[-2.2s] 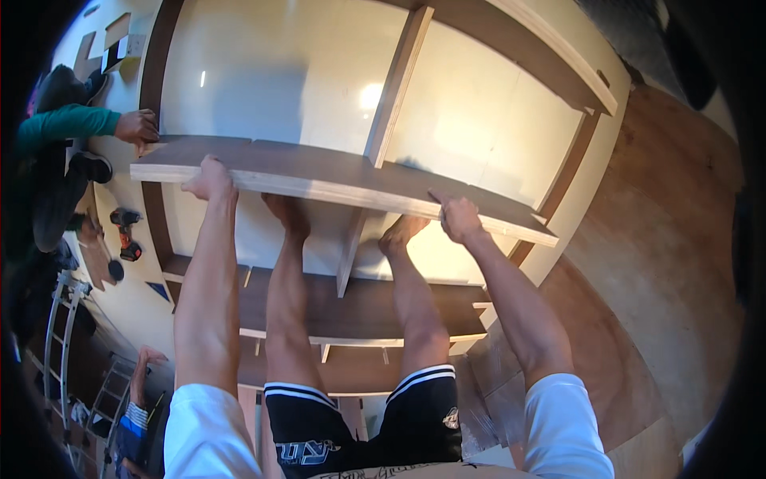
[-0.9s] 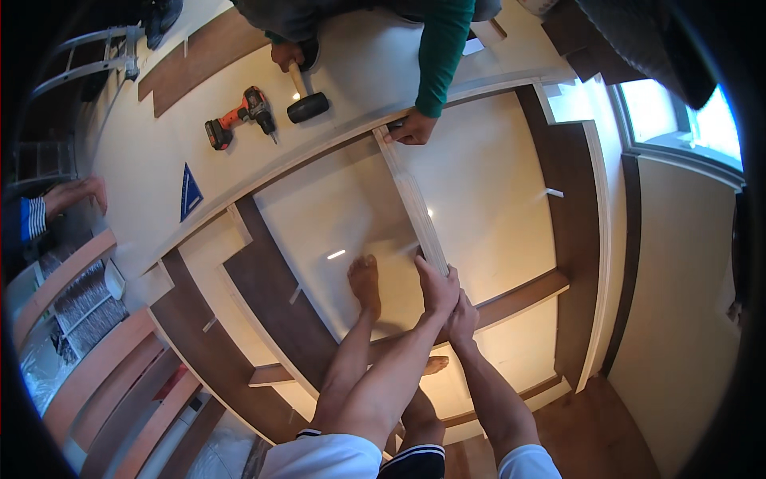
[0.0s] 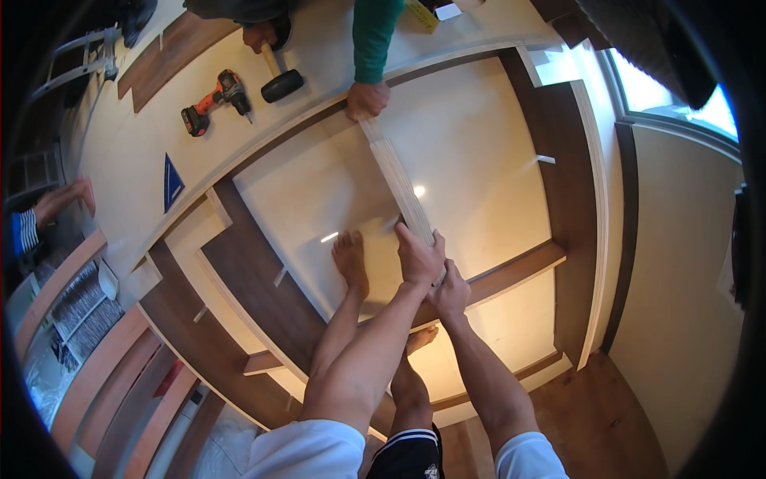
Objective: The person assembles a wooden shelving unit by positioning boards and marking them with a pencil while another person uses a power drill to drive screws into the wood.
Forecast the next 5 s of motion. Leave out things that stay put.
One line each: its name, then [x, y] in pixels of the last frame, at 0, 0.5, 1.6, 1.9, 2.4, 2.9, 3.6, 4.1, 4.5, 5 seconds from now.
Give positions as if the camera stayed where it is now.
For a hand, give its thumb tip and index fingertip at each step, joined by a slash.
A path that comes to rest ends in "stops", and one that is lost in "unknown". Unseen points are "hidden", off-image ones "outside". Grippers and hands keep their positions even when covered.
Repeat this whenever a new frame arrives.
notched brown plywood shelf board: [425, 239] [432, 259] [432, 302] [438, 290] [425, 227] [436, 203] [424, 191] [414, 189] [410, 182] [390, 175]
left hand: [435, 232]/[406, 218] [370, 277]/[338, 254] outside [308, 429]/[305, 424] [351, 136]/[347, 120] [369, 130]/[355, 105] [335, 109]/[329, 92] [336, 115]/[325, 101] [333, 115]/[324, 101] [311, 121]/[316, 93]
right hand: [424, 276]/[441, 259] [424, 270]/[440, 253] [394, 214]/[445, 182] [404, 196]/[424, 180] [406, 197]/[425, 178] [406, 200]/[424, 181] [398, 198]/[415, 180] [400, 198]/[415, 179] [396, 195]/[411, 178] [388, 192]/[408, 174]

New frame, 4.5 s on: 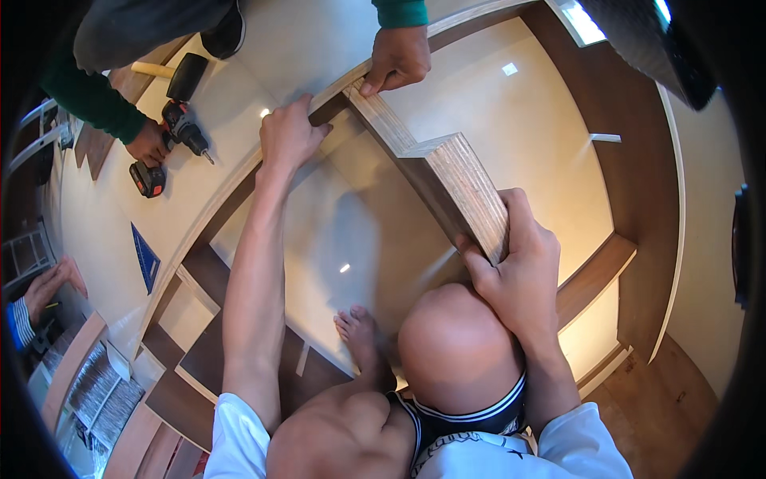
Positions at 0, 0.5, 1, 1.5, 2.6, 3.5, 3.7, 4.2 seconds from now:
notched brown plywood shelf board: [469, 206] [443, 203] [449, 195] [470, 192] [447, 194] [456, 207] [464, 209] [464, 196]
left hand: [327, 127]/[310, 109] [296, 142]/[295, 102] [305, 154]/[283, 101] [365, 142]/[362, 122] [344, 145]/[324, 111] [393, 181]/[371, 175] [395, 178]/[371, 182] [401, 168]/[374, 173]
right hand: [469, 241]/[491, 206] [454, 236]/[481, 198] [444, 225]/[473, 193] [462, 221]/[490, 192] [439, 231]/[471, 201] [443, 225]/[472, 193] [449, 226]/[478, 194] [450, 214]/[480, 181]

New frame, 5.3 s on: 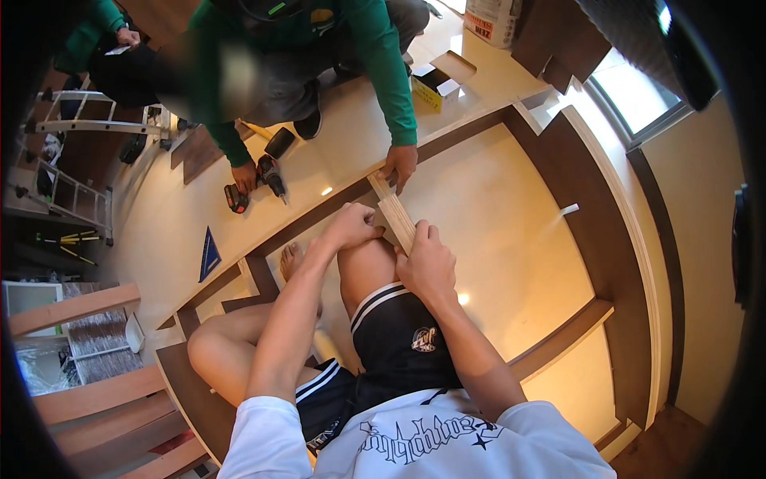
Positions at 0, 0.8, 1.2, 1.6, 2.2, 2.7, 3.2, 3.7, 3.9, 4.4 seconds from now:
notched brown plywood shelf board: [401, 228] [405, 223] [406, 221] [416, 219] [419, 219] [418, 216] [419, 215] [421, 214] [425, 215] [432, 224]
left hand: [380, 231]/[363, 229] [289, 205]/[281, 200] [365, 192]/[347, 182] [394, 195]/[356, 178] [394, 194]/[358, 178] [377, 205]/[357, 180] [373, 202]/[358, 182] [357, 190]/[358, 182] [360, 192]/[360, 183] [352, 207]/[359, 189]
right hand: [400, 249]/[420, 233] [403, 243]/[425, 228] [399, 237]/[428, 231] [410, 232]/[442, 230] [415, 236]/[449, 230] [434, 235]/[455, 230] [435, 244]/[455, 236] [440, 262]/[444, 241] [447, 266]/[450, 244] [444, 260]/[457, 245]

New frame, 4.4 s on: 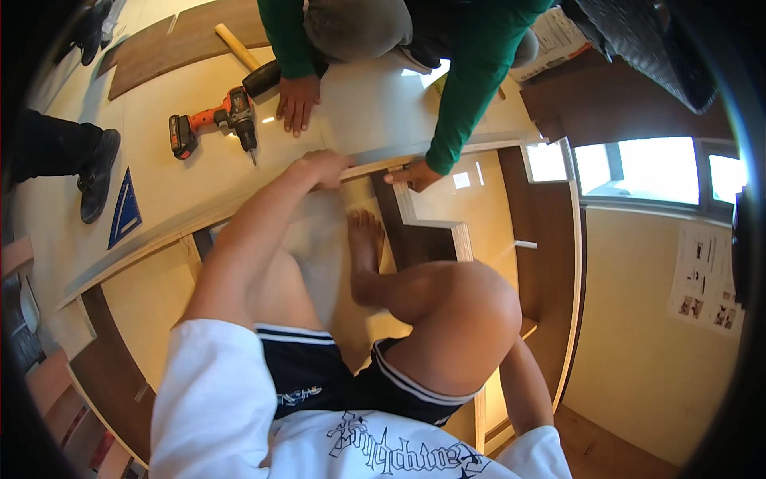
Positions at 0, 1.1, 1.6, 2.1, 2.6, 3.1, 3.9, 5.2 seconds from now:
notched brown plywood shelf board: [437, 245] [435, 259] [442, 263] [441, 271] [443, 281] [445, 269] [443, 282] [442, 281]
left hand: [337, 191]/[347, 170] [330, 206]/[324, 182] [329, 202]/[323, 178] [325, 207]/[320, 183] [333, 199]/[321, 180] [333, 191]/[311, 174] stops
right hand: [448, 289]/[455, 272] [348, 247]/[360, 240] [406, 277]/[417, 264] [450, 297]/[454, 285] [461, 296]/[456, 293] [376, 250]/[390, 241] [354, 227]/[357, 228] [358, 231]/[360, 227]

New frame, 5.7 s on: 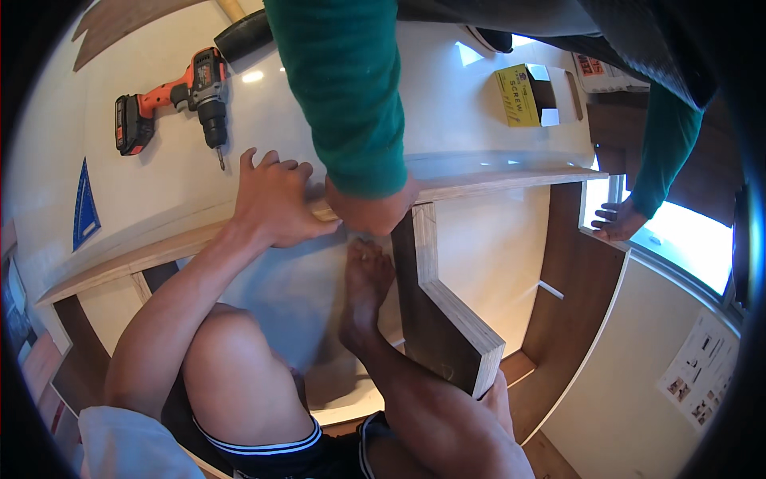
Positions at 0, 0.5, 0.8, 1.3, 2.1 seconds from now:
left hand: [331, 225]/[302, 181] [330, 233]/[321, 197] [337, 229]/[336, 189] [323, 225]/[313, 199] [322, 218]/[310, 187]
right hand: [360, 254]/[362, 250] [425, 367]/[445, 318] [441, 399]/[463, 339] [439, 398]/[464, 336] [443, 387]/[461, 340]

